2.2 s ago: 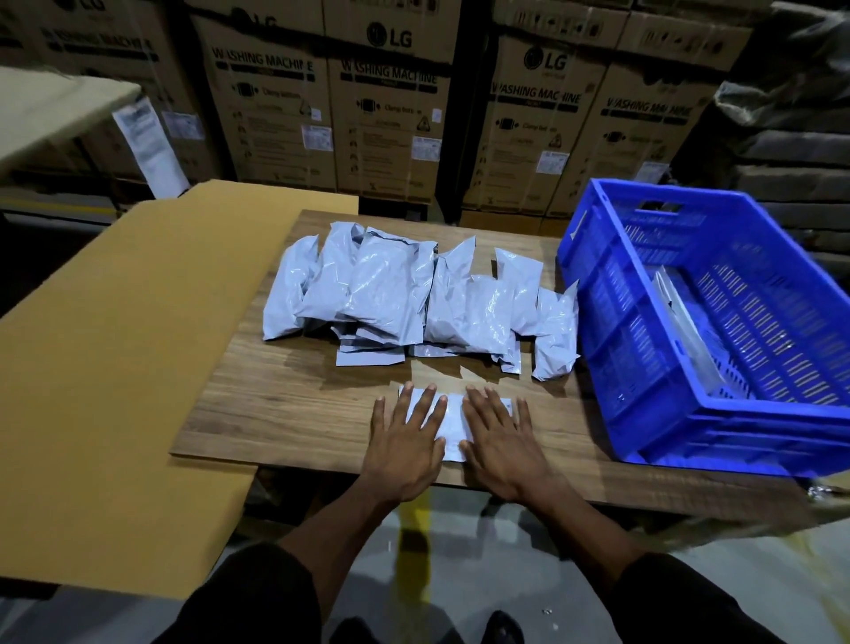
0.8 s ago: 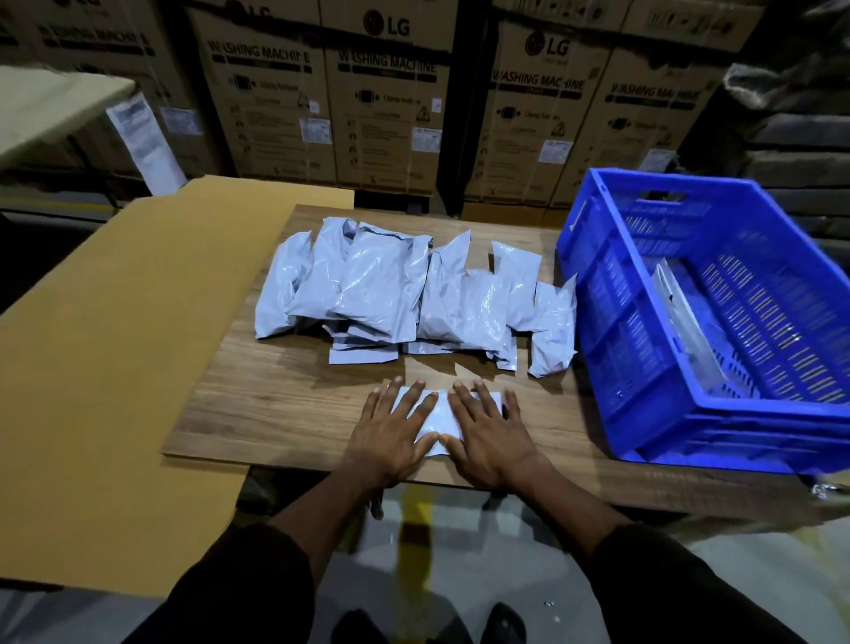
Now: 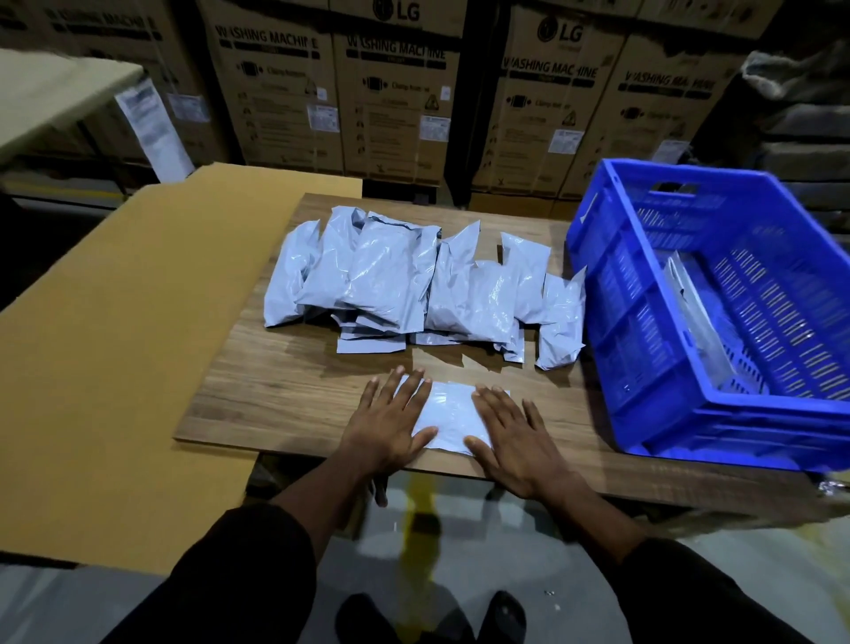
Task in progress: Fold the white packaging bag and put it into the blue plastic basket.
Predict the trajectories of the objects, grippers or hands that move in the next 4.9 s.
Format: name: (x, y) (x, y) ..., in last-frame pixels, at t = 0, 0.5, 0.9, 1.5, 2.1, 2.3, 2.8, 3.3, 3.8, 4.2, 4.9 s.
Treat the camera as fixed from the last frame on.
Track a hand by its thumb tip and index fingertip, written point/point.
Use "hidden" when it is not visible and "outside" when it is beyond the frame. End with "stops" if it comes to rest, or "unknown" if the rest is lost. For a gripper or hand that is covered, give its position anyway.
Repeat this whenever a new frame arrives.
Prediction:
small white packaging bag: (454, 417) (454, 413) (453, 410) (450, 416) (453, 410) (451, 406) (455, 406) (484, 353) (795, 210) (743, 314) (714, 325)
left hand: (431, 430)/(421, 389) (450, 410)/(437, 393) (446, 431)/(439, 395) (433, 430)/(441, 394) (440, 452)/(429, 393) (446, 441)/(432, 384) (399, 427)/(434, 392) (436, 386)/(415, 346) (534, 435)/(521, 408) (545, 427)/(532, 403) (544, 426)/(533, 400)
right hand: (472, 435)/(477, 392) (455, 423)/(453, 390) (453, 430)/(452, 395) (468, 439)/(477, 391) (468, 440)/(473, 432) (463, 441)/(469, 435) (462, 457)/(438, 435) (503, 384)/(481, 365) (783, 245)/(768, 216) (735, 332)/(713, 322) (702, 340)/(720, 279)

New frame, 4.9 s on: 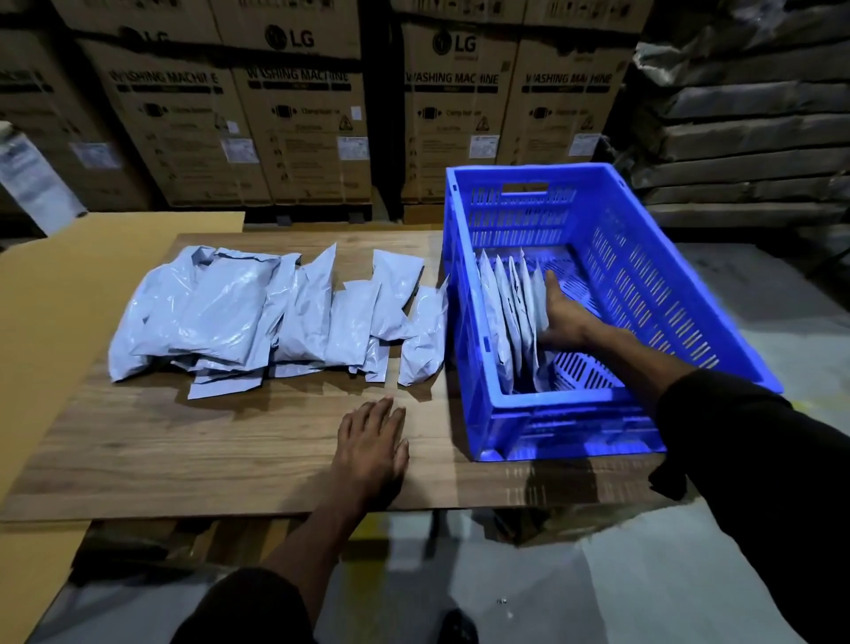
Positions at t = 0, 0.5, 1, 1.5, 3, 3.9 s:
long white packaging bag with black stripe: (307, 305) (307, 305) (307, 305) (307, 305) (313, 321) (313, 435)
left hand: (402, 445)/(396, 419) (401, 447)/(396, 418) (402, 445)/(395, 418) (402, 446)/(396, 420) (261, 447)/(248, 402) (245, 467)/(259, 419)
right hand: (549, 336)/(559, 274) (537, 339)/(528, 315) (513, 305)/(538, 305) (512, 303)/(542, 294) (316, 357)/(324, 343) (309, 472)/(331, 420)

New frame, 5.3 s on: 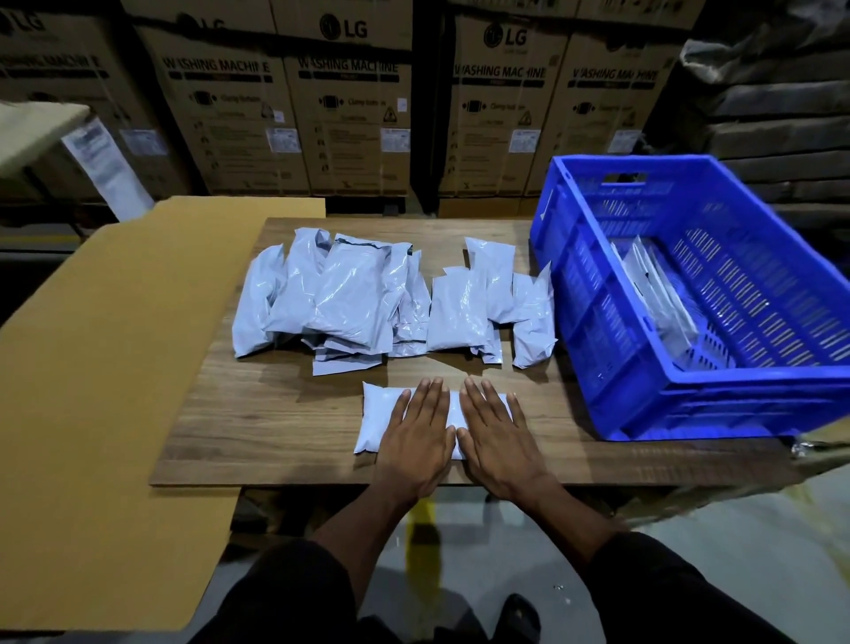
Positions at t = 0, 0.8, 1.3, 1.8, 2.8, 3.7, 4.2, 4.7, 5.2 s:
left hand: (447, 426)/(439, 393) (446, 428)/(439, 396) (446, 430)/(438, 399) (446, 433)/(439, 401) (443, 438)/(424, 397) (424, 411)/(419, 390) (413, 425)/(393, 396) (431, 422)/(423, 401) (416, 427)/(408, 393)
right hand: (464, 429)/(467, 393) (464, 430)/(465, 394) (463, 432)/(464, 399) (462, 435)/(464, 404) (474, 440)/(489, 394) (436, 438)/(439, 407) (456, 441)/(466, 402) (441, 448)/(439, 411) (463, 459)/(462, 430)

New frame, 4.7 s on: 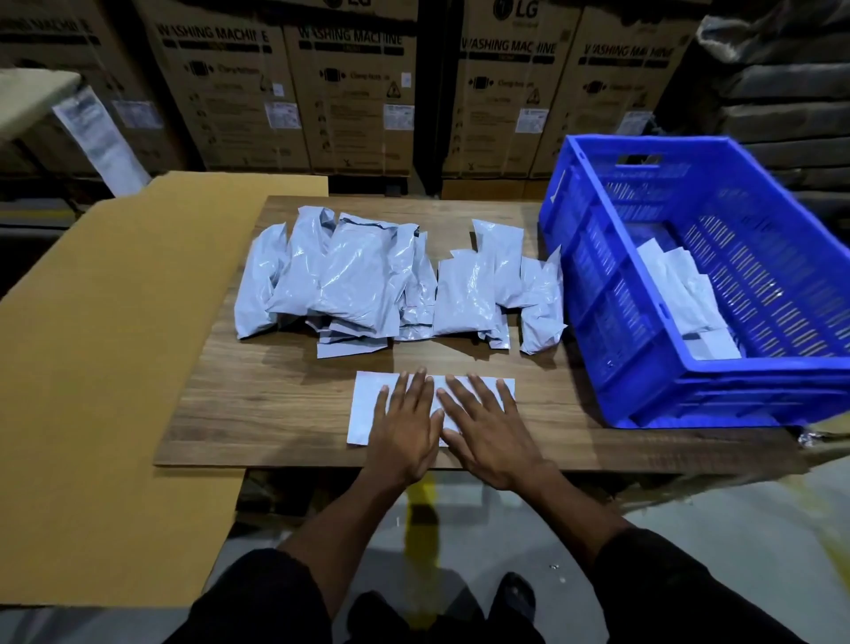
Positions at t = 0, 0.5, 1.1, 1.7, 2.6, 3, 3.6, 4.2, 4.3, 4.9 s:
left hand: (437, 406)/(428, 386) (421, 411)/(414, 377) (391, 423)/(415, 385) (421, 409)/(423, 361) (457, 408)/(456, 385) (440, 416)/(435, 385) (425, 399)/(411, 381) (427, 418)/(418, 388) (424, 421)/(409, 387) (433, 412)/(425, 386)
right hand: (447, 432)/(445, 395) (469, 444)/(468, 415) (467, 452)/(445, 452) (485, 381)/(468, 385) (462, 420)/(465, 387) (475, 433)/(488, 391) (464, 418)/(471, 380) (453, 425)/(457, 392) (460, 426)/(466, 387) (450, 440)/(455, 392)

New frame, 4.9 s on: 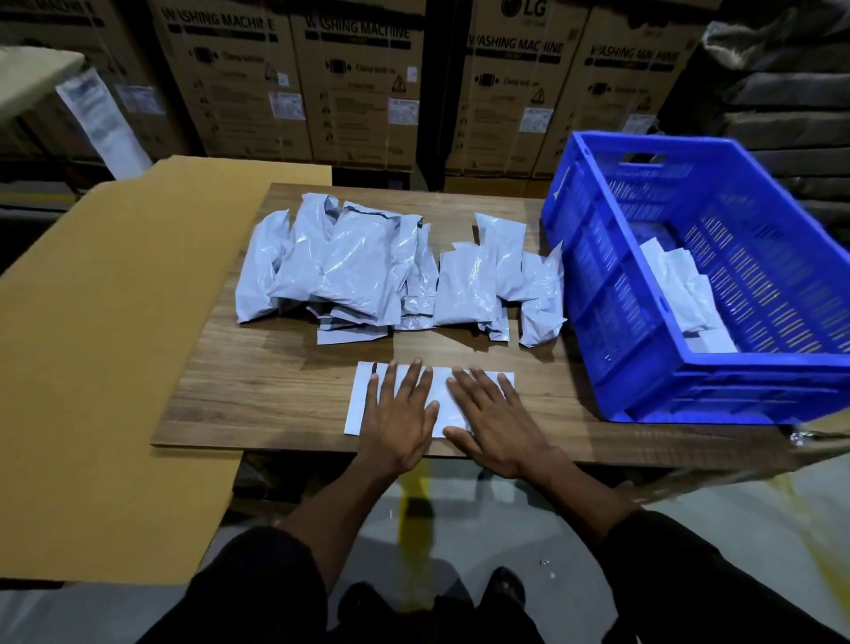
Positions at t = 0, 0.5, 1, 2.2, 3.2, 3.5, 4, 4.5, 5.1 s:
small white packaging bag: (711, 320) (711, 320) (711, 320) (711, 320) (686, 302) (685, 301) (675, 278) (677, 278) (654, 283)
long white packaging bag with black stripe: (430, 401) (431, 395) (429, 379) (677, 179) (795, 267) (790, 259) (705, 272) (678, 275) (660, 279)
bunch of flattened white packaging bags: (677, 287) (677, 287) (677, 287) (677, 287) (677, 287) (677, 287) (667, 259) (668, 265) (663, 265)
left hand: (431, 400)/(424, 375) (419, 398)/(412, 369) (395, 398)/(416, 371) (567, 278)/(562, 247) (732, 337)/(725, 317) (711, 336)/(716, 312) (708, 294)/(671, 279) (689, 273)/(655, 239) (672, 295)/(650, 246)
right hand: (447, 428)/(453, 382) (469, 427)/(461, 397) (463, 440)/(440, 410) (676, 212)/(676, 174) (790, 290)/(782, 275) (787, 284)/(777, 273) (710, 286)/(694, 256) (678, 267)/(668, 275) (655, 268)/(654, 260)

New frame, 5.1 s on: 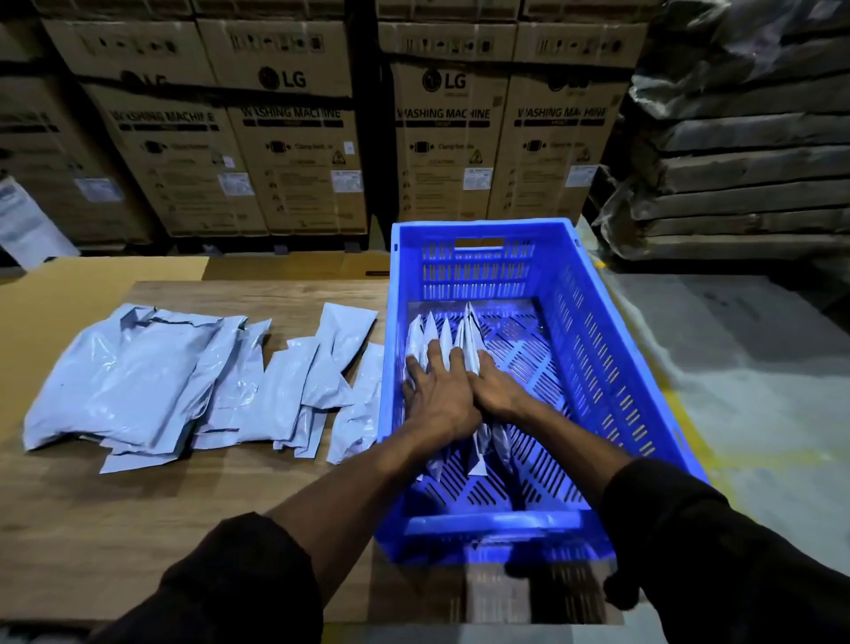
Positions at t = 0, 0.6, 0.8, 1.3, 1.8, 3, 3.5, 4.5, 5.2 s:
small white packaging bag: (464, 388) (456, 387) (453, 387) (447, 386) (440, 388) hidden hidden hidden hidden
long white packaging bag with black stripe: (482, 378) (475, 384) (472, 383) (469, 385) (468, 389) (464, 392) (467, 393) (466, 392) (478, 395)
bunch of flattened white packaging bags: (432, 382) (429, 377) (427, 378) (423, 379) (420, 381) (423, 382) (426, 382) (423, 379) (409, 401)
left hand: (470, 406)/(454, 348) (479, 400)/(459, 345) (478, 400)/(450, 351) (470, 415)/(459, 356) (470, 432)/(438, 363) (487, 432)/(443, 361) (491, 434)/(452, 359) (486, 438)/(450, 364) (384, 392)/(376, 351)
right hand: (468, 370)/(483, 355) (461, 339)/(473, 341) (455, 334)/(451, 341) (448, 329)/(452, 336) (444, 336)/(450, 339) (431, 358)/(456, 353) (441, 353)/(452, 349) (439, 357)/(454, 352) (450, 332)/(469, 358)

